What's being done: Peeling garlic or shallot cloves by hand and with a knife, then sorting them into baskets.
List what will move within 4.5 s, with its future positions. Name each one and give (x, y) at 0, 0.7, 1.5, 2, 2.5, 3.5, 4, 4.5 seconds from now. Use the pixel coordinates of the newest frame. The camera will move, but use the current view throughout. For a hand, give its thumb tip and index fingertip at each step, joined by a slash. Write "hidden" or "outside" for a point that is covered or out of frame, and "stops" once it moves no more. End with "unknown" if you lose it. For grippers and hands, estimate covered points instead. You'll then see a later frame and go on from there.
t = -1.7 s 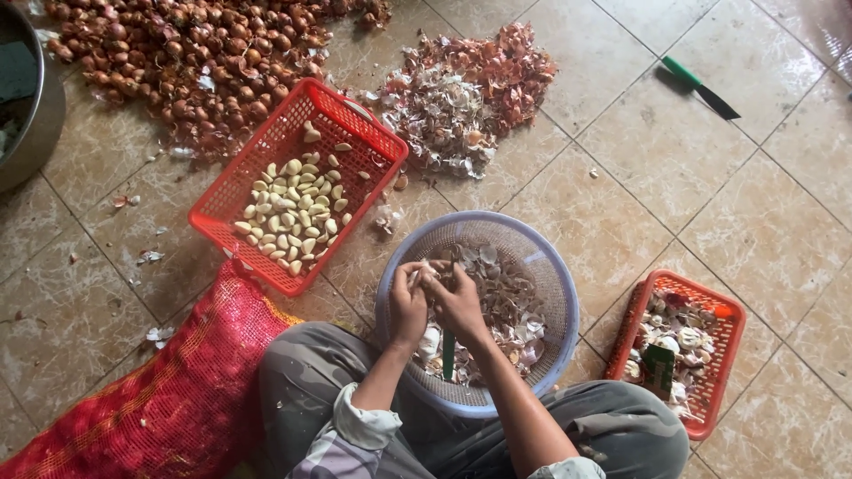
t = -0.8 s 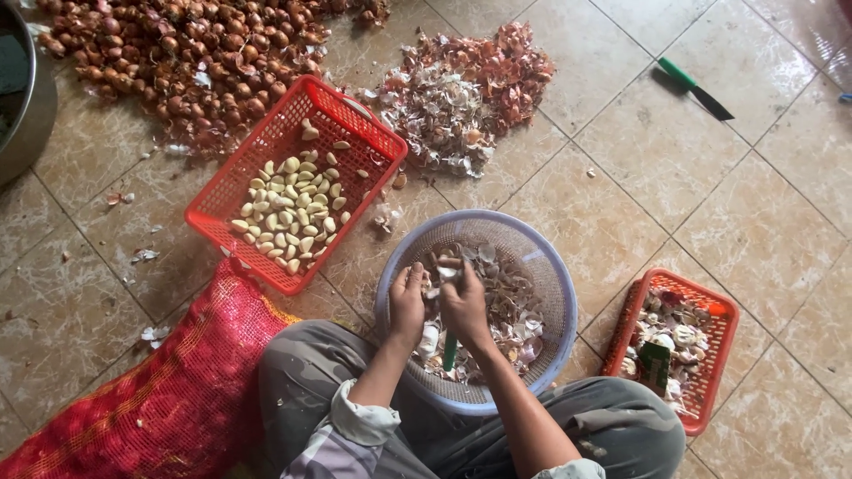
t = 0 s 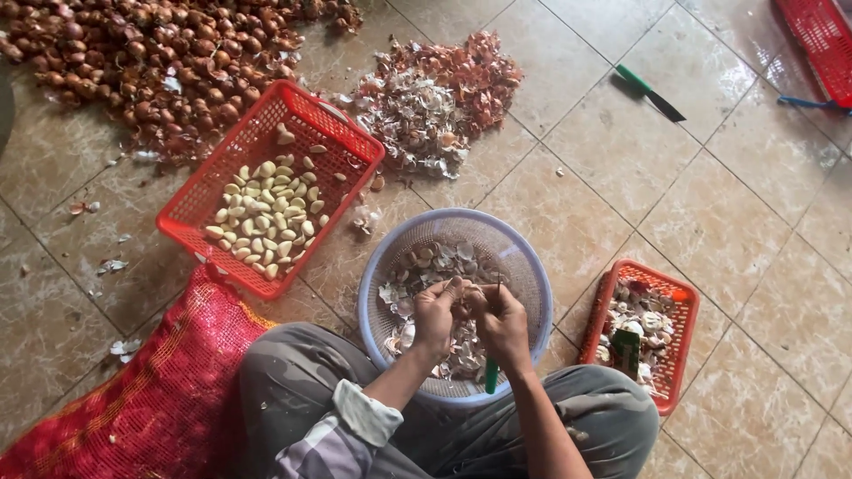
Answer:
green-handled knife: (494, 339) (497, 336) (499, 331) (483, 357) (480, 356) (492, 355) (483, 353) (497, 345)
garlic clove: (465, 286) (474, 293) (478, 296) (458, 283) (455, 282) (444, 280) (449, 290) (443, 284)
left hand: (458, 276)/(468, 283) (477, 292)/(479, 290) (477, 308)/(482, 289) (458, 295)/(459, 273) (456, 296)/(457, 280) (450, 298)/(451, 272) (447, 304)/(451, 283) (447, 301)/(447, 276)
right hand: (466, 295)/(466, 295) (476, 297)/(473, 292) (476, 293)/(477, 305) (475, 312)/(467, 276) (462, 313)/(456, 280) (479, 308)/(477, 275) (455, 322)/(457, 279) (489, 297)/(493, 262)

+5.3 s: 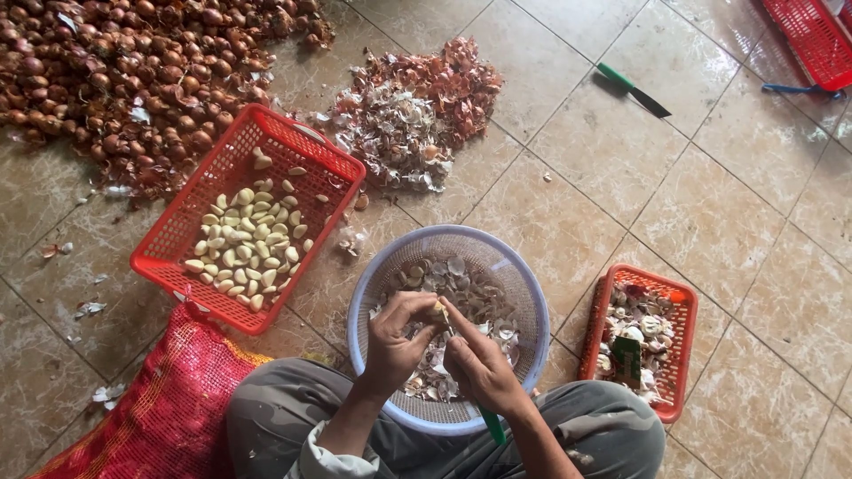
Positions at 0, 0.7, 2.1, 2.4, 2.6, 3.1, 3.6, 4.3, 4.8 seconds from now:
green-handled knife: (475, 383) (471, 385) (474, 371) (475, 373) (477, 360) (478, 367) (469, 382) stops
garlic clove: (438, 309) (445, 313) (438, 314) (444, 325) (458, 322) (452, 330) (429, 317) (435, 310) (439, 314)
left hand: (440, 329)/(439, 301) (442, 328)/(440, 309) (442, 329)/(440, 297) (447, 343)/(453, 322) (442, 336)/(441, 322) (453, 344)/(462, 329) (438, 338)/(427, 317) (437, 326)/(436, 303) (442, 326)/(442, 308)
right hand: (451, 343)/(443, 300) (458, 331)/(441, 302) (463, 327)/(462, 291) (457, 327)/(452, 321) (473, 320)/(458, 311) (464, 328)/(460, 304) (449, 353)/(437, 307) (463, 333)/(446, 295) (459, 326)/(446, 292)

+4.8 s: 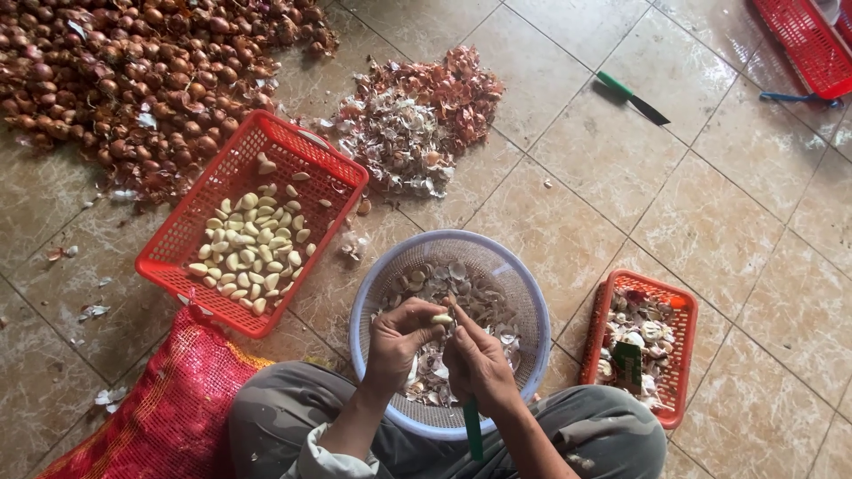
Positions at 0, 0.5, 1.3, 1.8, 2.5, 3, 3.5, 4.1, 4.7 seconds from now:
green-handled knife: (466, 389) (480, 374) (463, 383) (466, 387) (467, 391) (466, 390) (461, 388) (473, 379) (478, 376)
garlic clove: (441, 319) (430, 305) (433, 309) (345, 266) hidden hidden hidden hidden hidden
garlic clove: hidden hidden hidden (349, 291) (435, 313) (430, 308) (432, 309) (415, 296) hidden
left hand: (443, 332)/(443, 313) (425, 314)/(421, 298) (436, 327)/(427, 316) (343, 284)/(343, 262) (441, 327)/(436, 312) (436, 324)/(428, 304) (436, 324)/(425, 313) (411, 307)/(409, 291) (411, 279)/(423, 269)
right hand: (460, 331)/(447, 298) (494, 319)/(495, 287) (460, 330)/(455, 292) (463, 325)/(467, 288) (459, 342)/(437, 303) (464, 332)/(449, 297) (451, 347)/(442, 301) (484, 317)/(478, 289) (505, 313)/(488, 297)

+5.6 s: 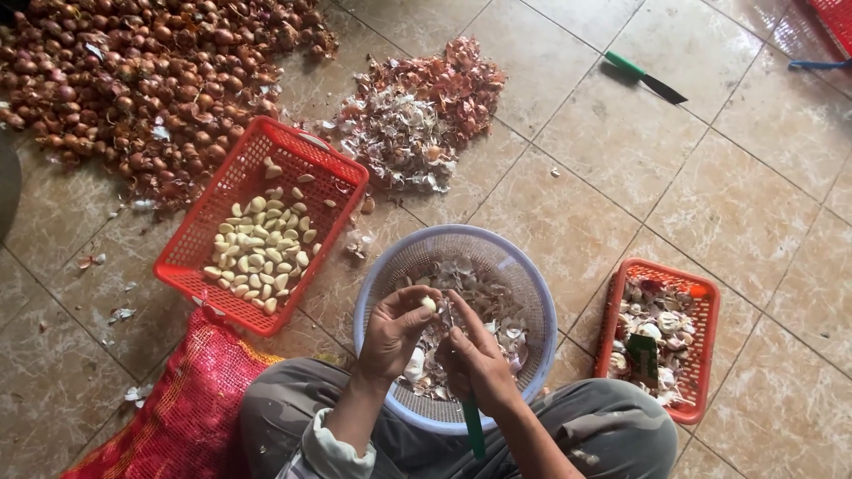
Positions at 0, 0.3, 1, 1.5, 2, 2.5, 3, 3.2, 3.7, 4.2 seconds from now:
green-handled knife: (465, 386) (465, 386) (464, 380) (467, 374) (481, 370) (485, 371) (479, 378) (464, 386) stops
garlic clove: (429, 303) (431, 302) (435, 308) (438, 312) (322, 253) hidden hidden hidden hidden hidden
left hand: (428, 314)/(429, 291) (431, 315)/(430, 285) (429, 318)/(433, 303) (428, 322)/(430, 306) (313, 265)/(318, 250) (428, 302)/(440, 295) (450, 313)/(452, 292) (427, 319)/(424, 283) (430, 325)/(426, 292) (436, 328)/(432, 310)
right hand: (454, 332)/(448, 292) (443, 334)/(446, 294) (442, 343)/(438, 294) (450, 331)/(442, 295) (491, 311)/(496, 277) (502, 307)/(504, 278) (472, 322)/(465, 284) (443, 344)/(430, 302) (455, 337)/(444, 296) (446, 344)/(438, 304)

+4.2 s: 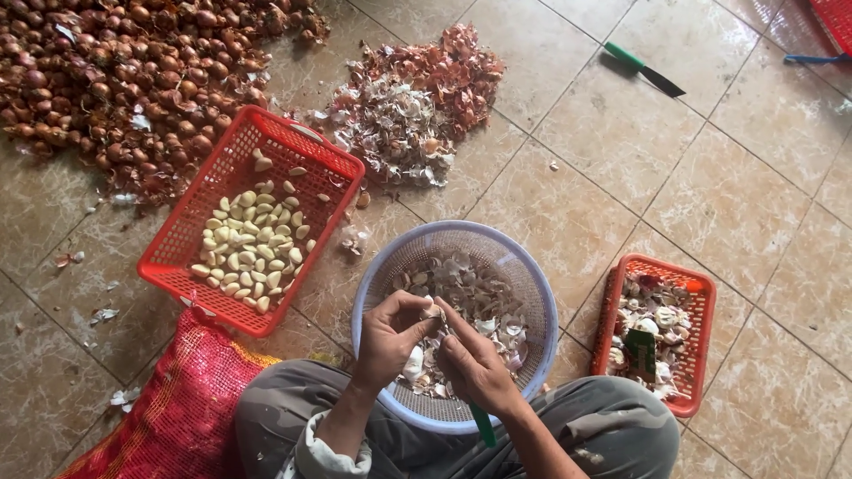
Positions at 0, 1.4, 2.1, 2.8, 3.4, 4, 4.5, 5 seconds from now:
left hand: (436, 325)/(433, 307) (436, 326)/(441, 306) (437, 319)/(433, 290) (430, 329)/(430, 314) (410, 315)/(407, 300) (424, 317)/(426, 276) (420, 310)/(427, 286) (436, 325)/(432, 298)
right hand: (447, 341)/(438, 299) (447, 338)/(442, 293) (450, 337)/(442, 292) (443, 345)/(433, 301) (488, 304)/(473, 274) (437, 343)/(433, 294) (442, 339)/(434, 298) (455, 334)/(446, 291)

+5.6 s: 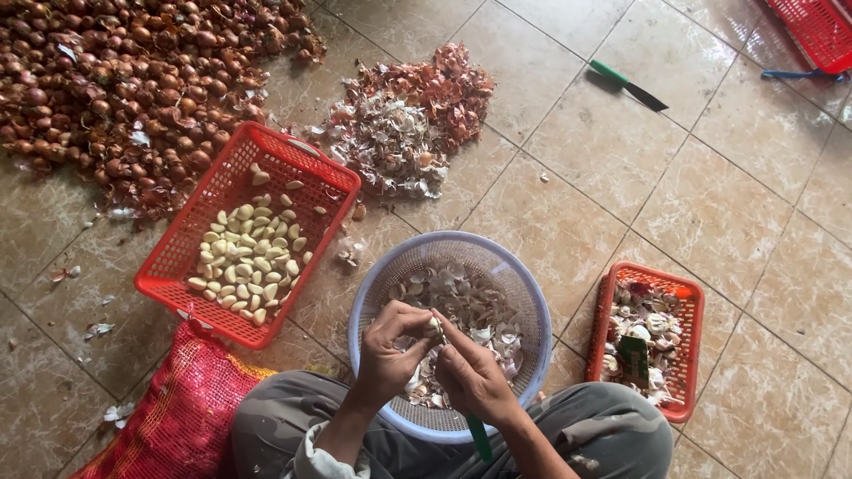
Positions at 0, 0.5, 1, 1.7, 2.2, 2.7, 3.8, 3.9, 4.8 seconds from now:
green-handled knife: (463, 395) (464, 397) (476, 390) (473, 379) (472, 367) (475, 375) (471, 385) (470, 387) (463, 396)
garlic clove: (434, 323) (436, 320) (422, 310) (448, 330) (464, 328) (455, 335) (338, 261) (288, 265) hidden
garlic clove: hidden hidden hidden hidden hidden hidden hidden (313, 294) (432, 312)
left hand: (437, 339)/(436, 321) (442, 338)/(440, 318) (417, 321)/(424, 296) (445, 344)/(454, 325) (444, 347)/(447, 335) (454, 349)/(459, 327) (320, 276)/(332, 270) (295, 272)/(301, 265) (432, 333)/(435, 305)
right hand: (446, 351)/(432, 313) (451, 343)/(434, 310) (471, 330)/(467, 293) (450, 342)/(448, 312) (471, 327)/(461, 317) (463, 333)/(457, 312) (468, 323)/(458, 295) (467, 325)/(459, 296) (451, 344)/(435, 306)

